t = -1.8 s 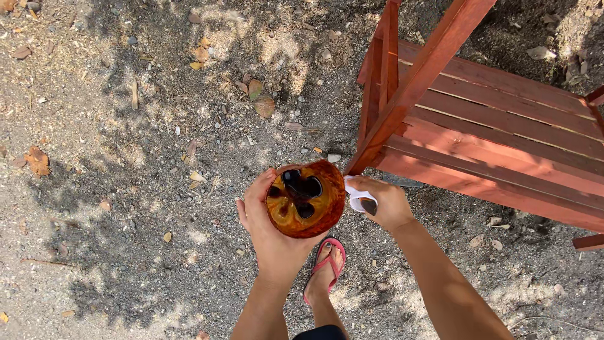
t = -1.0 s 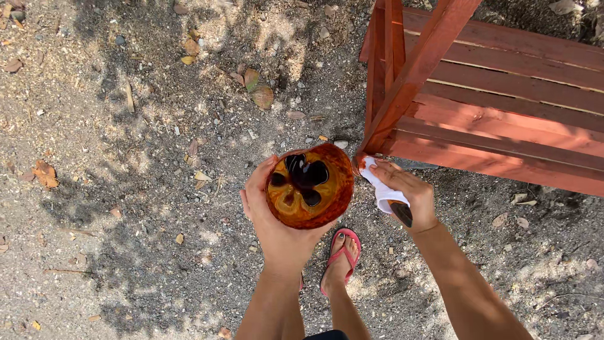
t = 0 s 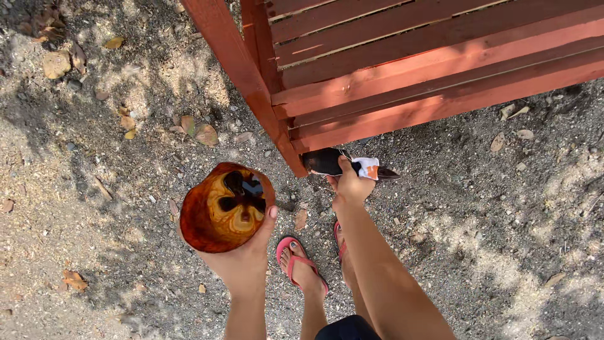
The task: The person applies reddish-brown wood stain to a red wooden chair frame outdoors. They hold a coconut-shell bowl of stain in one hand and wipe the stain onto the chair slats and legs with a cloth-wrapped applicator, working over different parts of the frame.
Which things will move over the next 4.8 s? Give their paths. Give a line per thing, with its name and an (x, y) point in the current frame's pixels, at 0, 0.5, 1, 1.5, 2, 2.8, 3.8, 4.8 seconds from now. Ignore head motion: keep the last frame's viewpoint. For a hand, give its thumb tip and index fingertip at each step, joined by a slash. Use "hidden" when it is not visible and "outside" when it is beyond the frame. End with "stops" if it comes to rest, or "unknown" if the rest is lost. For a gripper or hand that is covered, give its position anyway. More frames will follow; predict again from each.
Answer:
round amber stain bowl: (226, 208) (228, 206) (225, 207) (217, 209) (221, 203) (173, 188) (156, 203) (145, 192)
black and white cloth-wrapped applicator: (347, 165) (346, 169) (350, 171) (376, 177) (331, 119) (388, 164) (297, 146) (296, 161)
left hand: (270, 210)/(200, 202) (273, 208)/(215, 195) (269, 208)/(211, 198) (266, 209)/(193, 203) (271, 210)/(185, 197) (231, 196)/(130, 176) (214, 211)/(106, 196) (207, 199)/(87, 182)
right hand: (341, 150)/(346, 152) (341, 156)/(344, 158) (345, 156)/(351, 159) (366, 169)/(379, 156) (322, 88)/(346, 81) (362, 158)/(378, 130) (302, 158)/(270, 136) (304, 166)/(269, 150)

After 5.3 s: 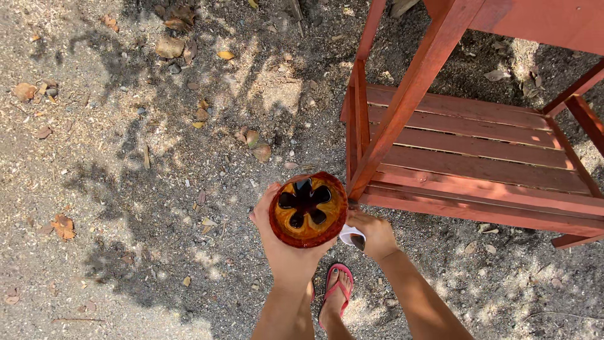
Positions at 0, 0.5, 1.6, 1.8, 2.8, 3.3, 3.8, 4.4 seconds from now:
round amber stain bowl: (309, 210) (316, 205) (331, 179) (336, 181) outside hidden hidden hidden
black and white cloth-wrapped applicator: (352, 233) (470, 95) outside (499, 56) hidden hidden hidden hidden
left hand: (342, 231)/(278, 189) (354, 228)/(278, 180) (368, 210)/(284, 149) (375, 211)/(291, 147) outside unknown
right hand: (345, 230)/(336, 210) (449, 104)/(445, 60) outside (483, 47)/(489, 2) unknown

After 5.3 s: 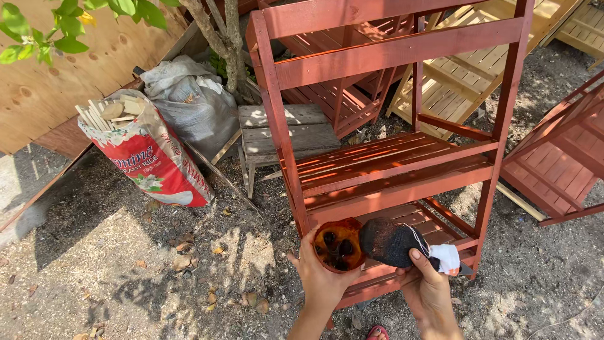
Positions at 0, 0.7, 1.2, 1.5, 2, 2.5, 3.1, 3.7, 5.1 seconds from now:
round amber stain bowl: (339, 246) (292, 269) (276, 273) (274, 272) (276, 270) (276, 268) (284, 261) (281, 254) (305, 235)
black and white cloth-wrapped applicator: (415, 249) (351, 242) (387, 234) (369, 235) (377, 239) (403, 228) (375, 201) (340, 208) (407, 185)
left hand: (361, 265)/(317, 230) (314, 273)/(280, 253) (299, 276)/(262, 262) (297, 276)/(259, 264) (299, 277)/(261, 264) (301, 274)/(264, 260) (287, 258)/(270, 252) (306, 258)/(264, 241) (333, 240)/(288, 226)
right hand: (416, 250)/(415, 244) (339, 241)/(344, 227) (376, 231)/(382, 221) (361, 235)/(368, 224) (360, 241)/(365, 229) (391, 225)/(399, 217) (355, 196)/(361, 198) (328, 201)/(337, 205) (391, 182)/(401, 185)

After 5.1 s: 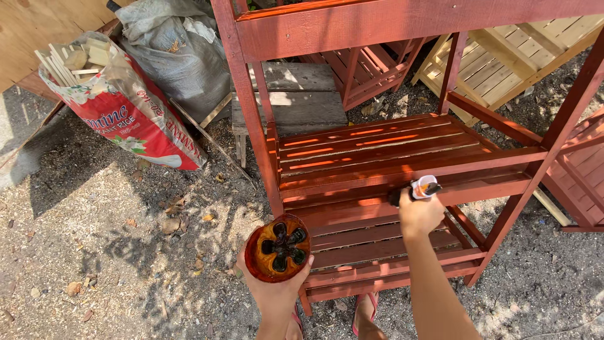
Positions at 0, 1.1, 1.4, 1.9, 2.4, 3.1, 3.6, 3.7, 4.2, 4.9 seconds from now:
round amber stain bowl: (277, 248) (329, 224) (359, 220) (379, 219) (404, 215) (441, 225) (433, 214) (436, 213) (409, 223) (380, 228)
black and white cloth-wrapped applicator: (418, 190) (374, 192) (482, 177) (394, 187) (598, 205) (469, 246) (519, 214) (525, 215) (523, 191) (498, 178)
left hand: (311, 258)/(258, 235) (363, 239)/(308, 210) (391, 236)/(337, 202) (410, 234)/(355, 202) (427, 238)/(380, 190) (464, 259)/(427, 203) (453, 235)/(418, 195) (455, 233)/(417, 197) (430, 236)/(387, 210) (407, 238)/(360, 219)
right hand: (399, 183)/(412, 187) (370, 185)/(380, 193) (470, 169)/(483, 176) (381, 184)/(389, 191) (554, 199)/(565, 178) (463, 249)/(461, 223) (512, 210)/(511, 204) (524, 210)/(519, 206) (512, 183)/(519, 187) (484, 174)/(495, 176)

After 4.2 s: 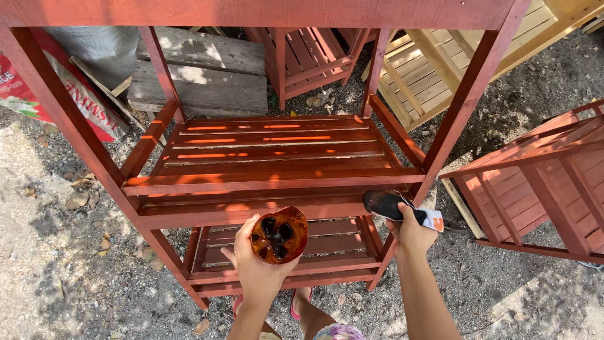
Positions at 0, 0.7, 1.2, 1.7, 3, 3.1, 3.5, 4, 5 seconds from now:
round amber stain bowl: (279, 236) (244, 239) (184, 248) (167, 257) (242, 244) (243, 243) (259, 242) (268, 243) (256, 241)
black and white cloth-wrapped applicator: (411, 212) (391, 196) (305, 196) (287, 196) (360, 232) (366, 225) (361, 227) (394, 212) (389, 202)
left hand: (299, 252)/(258, 220) (272, 252)/(222, 228) (220, 250)/(158, 244) (207, 257)/(140, 255) (274, 257)/(220, 233) (275, 256)/(223, 232) (290, 256)/(238, 229) (301, 258)/(248, 227) (290, 254)/(236, 226)
right hand: (402, 204)/(409, 207) (379, 190)/(389, 194) (295, 191)/(303, 193) (278, 190)/(287, 192) (364, 236)/(360, 214) (373, 231)/(368, 211) (371, 233)/(370, 210) (394, 208)/(386, 193) (385, 204)/(381, 184)

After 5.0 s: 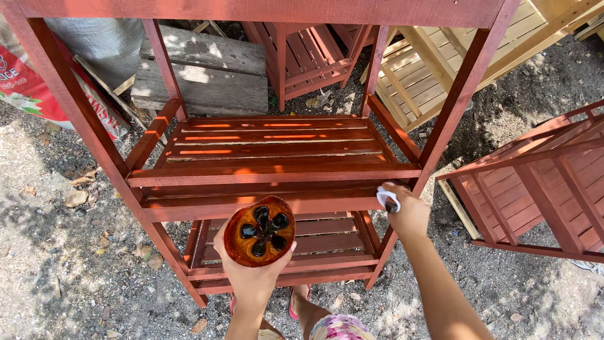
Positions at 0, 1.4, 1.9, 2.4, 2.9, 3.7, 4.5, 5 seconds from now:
round amber stain bowl: (260, 232) (157, 275) (143, 275) (92, 286) (93, 274) (89, 275) (131, 278) (167, 283)
black and white cloth-wrapped applicator: (388, 198) (230, 261) (238, 240) (188, 205) (184, 205) (177, 209) (242, 251) (175, 305)
left hand: (293, 245)/(240, 218) (186, 290)/(125, 256) (176, 293)/(116, 261) (129, 296)/(62, 278) (131, 286)/(65, 267) (128, 284)/(65, 265) (163, 295)/(106, 262) (202, 304)/(144, 259)
right hand: (384, 201)/(380, 180) (203, 267)/(216, 237) (223, 237)/(236, 224) (185, 183)/(190, 193) (183, 183)/(192, 187) (164, 188)/(179, 182) (217, 252)/(233, 238) (157, 323)/(159, 291)

